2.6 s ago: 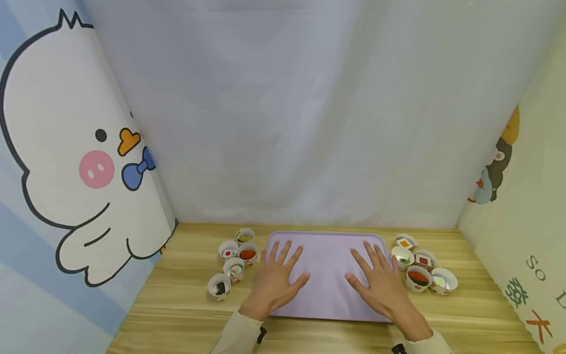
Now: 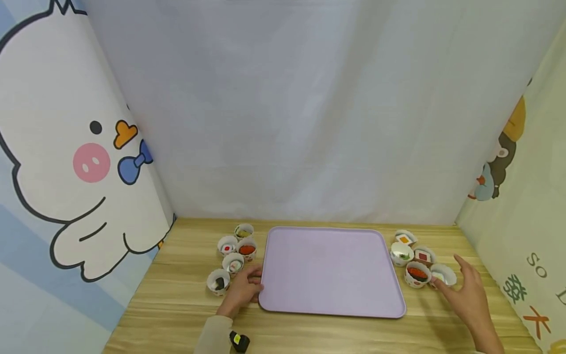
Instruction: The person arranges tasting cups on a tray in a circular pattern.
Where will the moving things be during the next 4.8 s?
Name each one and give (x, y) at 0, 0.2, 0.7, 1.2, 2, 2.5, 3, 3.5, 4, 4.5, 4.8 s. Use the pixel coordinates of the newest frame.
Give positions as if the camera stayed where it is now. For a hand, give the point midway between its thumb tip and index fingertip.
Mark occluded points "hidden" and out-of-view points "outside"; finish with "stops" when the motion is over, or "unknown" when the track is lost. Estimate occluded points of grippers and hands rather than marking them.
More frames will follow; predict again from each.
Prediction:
white tasting cup with pale green food: (443, 276) (443, 276) (443, 276) (443, 277) (449, 267) (426, 251) (391, 239) (363, 235) (344, 231) (330, 230) (326, 232)
right hand: (433, 260) (433, 262) (431, 265) (428, 266) (434, 257) (414, 243) (379, 233) (354, 229) (335, 226) (322, 224) (319, 228)

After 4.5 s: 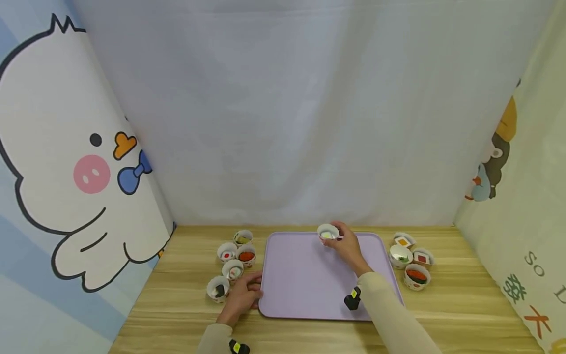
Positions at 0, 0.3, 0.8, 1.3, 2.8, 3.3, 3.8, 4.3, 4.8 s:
right hand: (321, 229) (318, 232) (317, 234) (320, 235) (370, 239) (398, 247) (415, 259) (414, 266) (411, 268)

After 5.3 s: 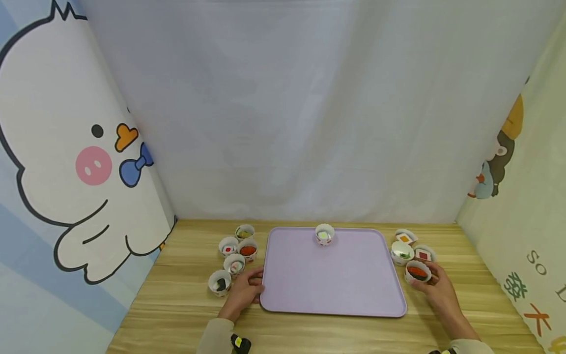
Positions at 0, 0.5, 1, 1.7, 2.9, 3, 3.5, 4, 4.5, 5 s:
white tasting cup with red roe sushi: (417, 273) (417, 273) (419, 274) (419, 265) (377, 246) (373, 246) (359, 244) (351, 243) (347, 243) (344, 241)
right hand: (406, 265) (404, 266) (405, 265) (406, 257) (366, 240) (363, 240) (351, 240) (344, 238) (340, 239) (339, 237)

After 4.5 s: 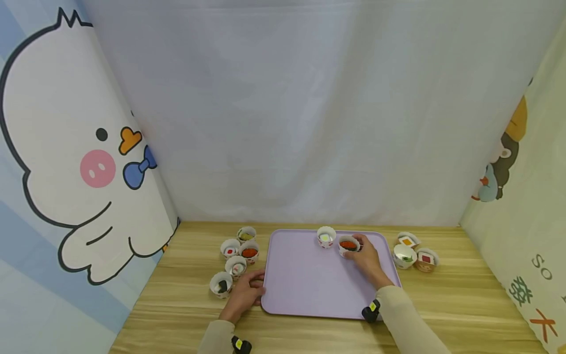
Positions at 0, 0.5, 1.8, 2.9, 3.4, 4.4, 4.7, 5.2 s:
right hand: (341, 241) (340, 239) (350, 238) (383, 240) (411, 245) (424, 249) (422, 251) (417, 251)

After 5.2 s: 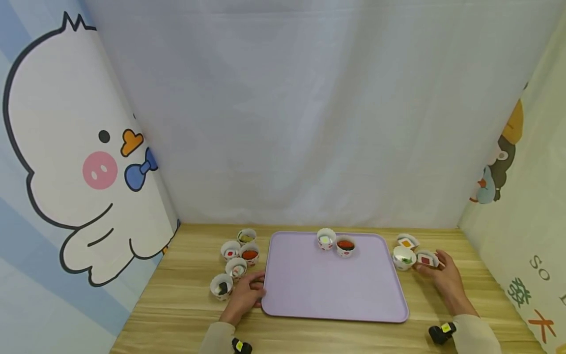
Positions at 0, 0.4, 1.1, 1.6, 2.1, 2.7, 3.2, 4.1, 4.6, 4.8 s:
tasting cup with red-centered square sushi: (427, 262) (427, 261) (433, 263) (435, 262) (427, 257) (403, 254) (382, 255) (362, 258) stops
right hand: (417, 253) (414, 255) (417, 254) (419, 252) (410, 248) (387, 244) (370, 247) (352, 251) stops

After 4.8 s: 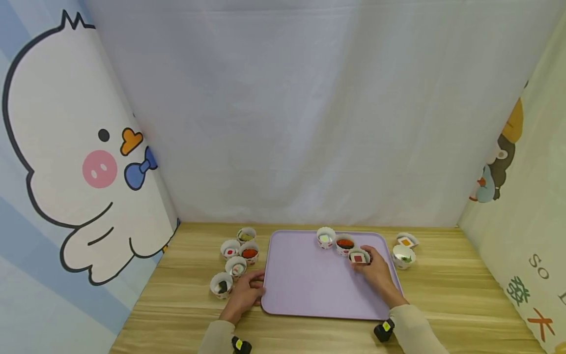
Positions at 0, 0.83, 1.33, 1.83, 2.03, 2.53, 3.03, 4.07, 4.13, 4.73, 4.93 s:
right hand: (349, 252) (351, 249) (359, 246) (367, 242) (370, 241) (382, 238) (389, 239) (400, 249) (399, 250) stops

